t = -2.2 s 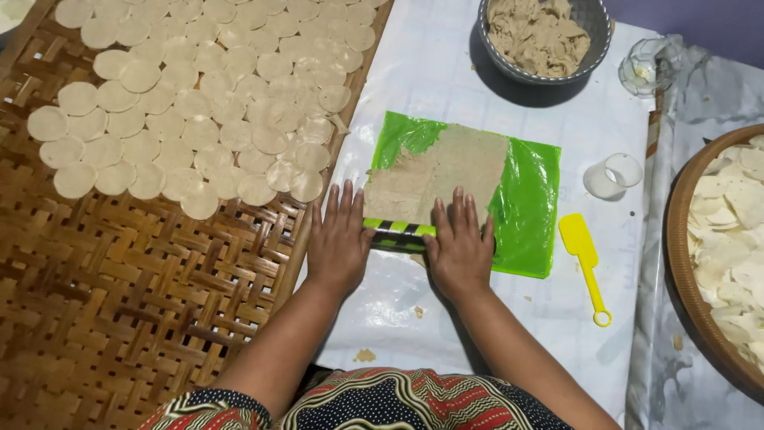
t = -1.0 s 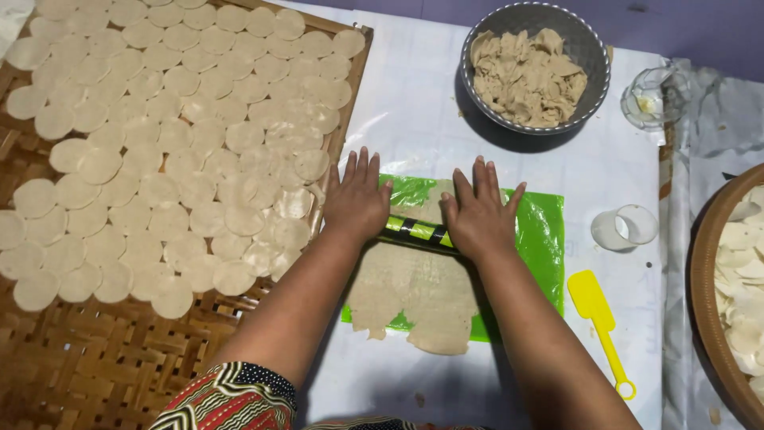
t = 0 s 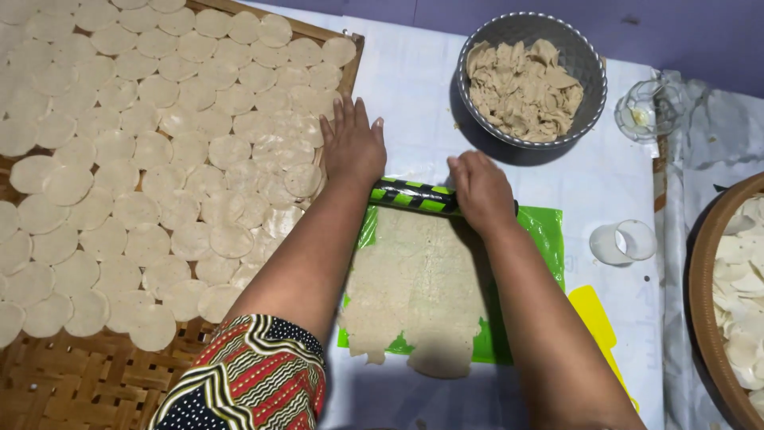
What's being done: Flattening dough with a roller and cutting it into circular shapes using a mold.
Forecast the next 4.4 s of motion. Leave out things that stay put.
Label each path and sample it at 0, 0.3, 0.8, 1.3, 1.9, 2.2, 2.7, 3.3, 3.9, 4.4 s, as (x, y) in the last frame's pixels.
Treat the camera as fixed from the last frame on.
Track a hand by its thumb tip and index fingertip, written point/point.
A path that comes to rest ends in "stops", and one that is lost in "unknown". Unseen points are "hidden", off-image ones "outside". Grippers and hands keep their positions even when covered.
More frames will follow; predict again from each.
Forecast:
green and black striped rolling pin: (427, 198) (434, 207) (430, 245) (436, 192) (433, 296) (436, 305) (431, 362) (437, 394) (442, 330) (441, 342)
left hand: (378, 118)/(358, 102) (362, 146)/(351, 114) (393, 213)/(387, 181) (385, 108)/(380, 83) (404, 226)/(380, 187) (391, 258)/(389, 222) (389, 332)/(383, 292) (391, 399)/(389, 360) (403, 281)/(394, 248) (398, 290)/(390, 253)
right hand: (450, 161)/(459, 176) (452, 235)/(457, 199) (435, 228)/(452, 206) (440, 215)/(459, 181) (457, 272)/(463, 248) (454, 267)/(459, 240) (450, 343)/(464, 302) (472, 397)/(470, 361) (466, 294)/(474, 267) (464, 305)/(477, 273)

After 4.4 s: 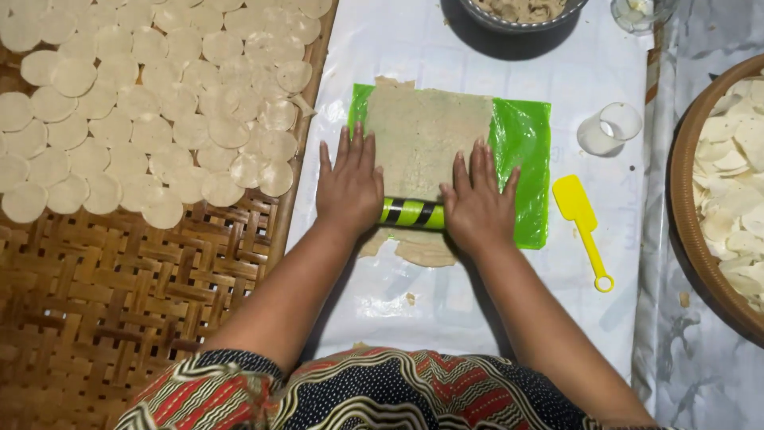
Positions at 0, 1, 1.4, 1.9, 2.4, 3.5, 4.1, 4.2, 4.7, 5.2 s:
green and black striped rolling pin: (420, 215) (451, 203) (498, 192) stops
yellow plastic spatula: (584, 229) (584, 229) (582, 225) (422, 241) (413, 239) (422, 274) (454, 277) (435, 270) (405, 263) (599, 242)
thin scrap of beige dough: (421, 256) (421, 256) (421, 256) (421, 256) (421, 256) (377, 254) (373, 256) (374, 250) (351, 237) (352, 170)
left hand: (378, 167)/(370, 135) (361, 255)/(344, 215) (370, 275)/(369, 245) (361, 274)/(363, 250) (358, 272)/(361, 251) (389, 263)/(376, 250) (350, 258)/(343, 245) (381, 280)/(363, 256) (351, 251)/(346, 236) (352, 169)/(353, 161)
right hand: (443, 182)/(457, 156) (480, 248)/(499, 212) (568, 235)/(598, 217) (419, 249)/(426, 250) (416, 241)/(415, 238) (424, 280)/(434, 276) (454, 277)/(465, 279) (434, 271)/(445, 271) (416, 276)/(418, 268) (595, 251)/(603, 238)

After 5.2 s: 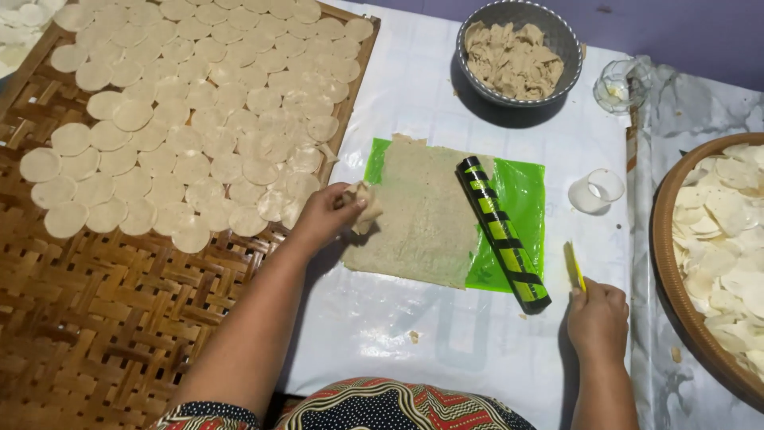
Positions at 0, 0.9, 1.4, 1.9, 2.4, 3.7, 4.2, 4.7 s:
green and black striped rolling pin: (503, 234) (401, 179) (403, 152) (413, 127) (414, 156) (397, 176) (394, 210) (397, 236)
thin scrap of beige dough: (362, 207) (365, 193) (366, 186) (366, 186) hidden hidden hidden hidden
left hand: (362, 205)/(362, 198) (332, 150)/(338, 132) (372, 116)/(367, 97) (359, 80)/(354, 63) (363, 164)/(359, 144) (367, 131)/(357, 101) (357, 191)/(346, 167) (360, 196)/(349, 171)
right hand: (578, 293)/(585, 281) (422, 225)/(422, 188) (414, 146)/(431, 139) (396, 166)/(414, 147) (412, 195)/(408, 166) (417, 149)/(428, 138) (397, 215)/(413, 192) (416, 208)/(426, 189)

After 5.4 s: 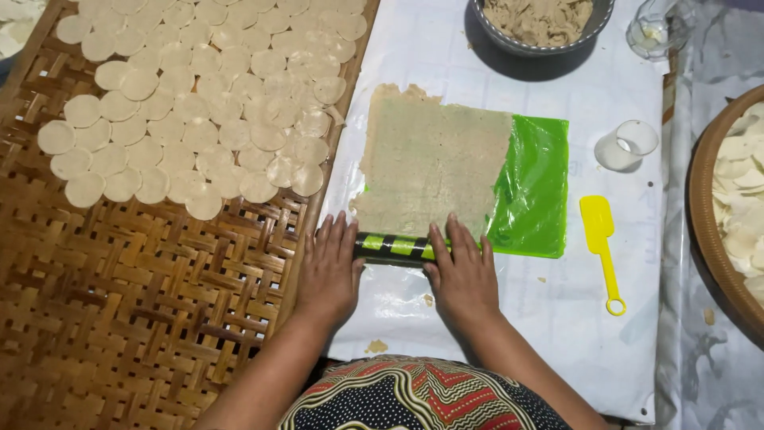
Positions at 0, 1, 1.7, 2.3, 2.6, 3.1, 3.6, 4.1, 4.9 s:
green and black striped rolling pin: (406, 248) (437, 214) (400, 145) hidden hidden hidden hidden (395, 160) (398, 146)
yellow plastic spatula: (603, 251) (603, 251) (602, 245) (598, 30) outside (519, 2) (534, 1) (571, 183) (633, 283)
lump of beige dough: hidden hidden hidden hidden hidden outside outside (558, 141) (540, 177)
left hand: (364, 259)/(355, 222) (405, 210)/(401, 177) (394, 191)/(369, 181) (477, 62)/(450, 20) (491, 8)/outside (486, 9)/outside (488, 8)/outside (471, 163)/(475, 144) (392, 189)/(371, 169)
right hand: (425, 265)/(431, 224) (449, 219)/(464, 184) (603, 266)/(609, 236) (593, 27)/(590, 34) outside/(546, 3) outside/(504, 8) outside (571, 208)/(562, 195) (609, 297)/(630, 267)

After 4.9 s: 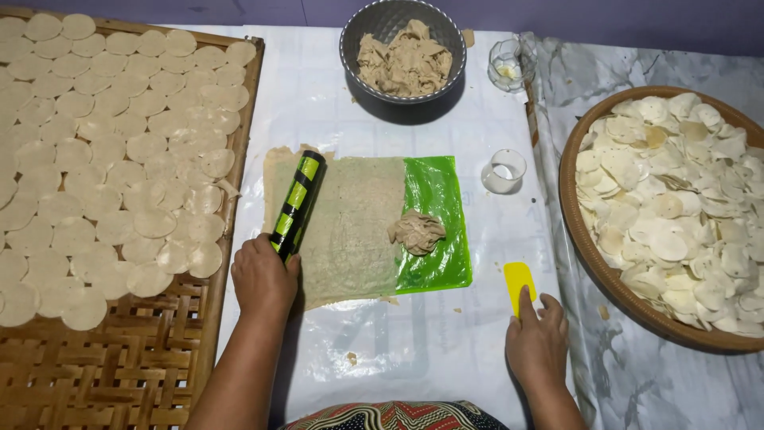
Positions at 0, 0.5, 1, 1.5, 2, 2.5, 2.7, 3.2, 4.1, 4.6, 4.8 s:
green and black striped rolling pin: (291, 217) (409, 226) (409, 227) (408, 235) (413, 255) (405, 246) (406, 250) (401, 284) (403, 254) (401, 269) (399, 300)
left hand: (294, 259)/(269, 243) (382, 247)/(388, 213) (383, 199)/(373, 179) (391, 223)/(381, 195) (384, 212)/(372, 187) (373, 222)/(365, 197) (374, 220)/(363, 191) (366, 298)/(364, 263) (374, 252)/(369, 220) (368, 234)/(357, 204) (375, 301)/(364, 269)
right hand: (514, 324)/(525, 292) (439, 209)/(453, 211) (440, 199)/(444, 175) (437, 213)/(454, 189) (441, 213)/(455, 188) (429, 222)/(446, 194) (428, 220)/(443, 190) (446, 300)/(443, 269) (424, 252)/(438, 220) (430, 229)/(436, 204) (426, 296)/(431, 260)

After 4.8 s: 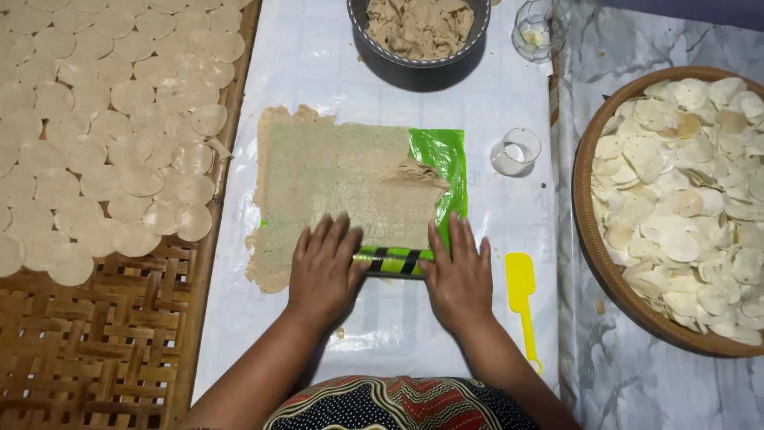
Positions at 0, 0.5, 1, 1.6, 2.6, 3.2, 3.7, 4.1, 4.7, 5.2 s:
green and black striped rolling pin: (393, 262) (401, 210) (407, 181) (402, 139) (402, 176) (395, 156) (398, 108) (381, 208) (379, 160) (380, 150)
left hand: (368, 262)/(360, 228) (373, 211)/(371, 183) (375, 141)/(369, 116) (363, 91)/(353, 69) (370, 161)/(364, 126) (365, 164)/(350, 125) (364, 64)/(342, 94) (344, 203)/(339, 180) (344, 109)/(331, 79) (347, 89)/(331, 58)
right hand: (422, 260)/(430, 223) (424, 224)/(447, 192) (437, 155)/(451, 134) (432, 97)/(446, 83) (417, 171)/(446, 142) (406, 173)/(443, 138) (417, 134)/(434, 87) (410, 228)/(415, 195) (404, 130)/(428, 106) (409, 105)/(435, 88)

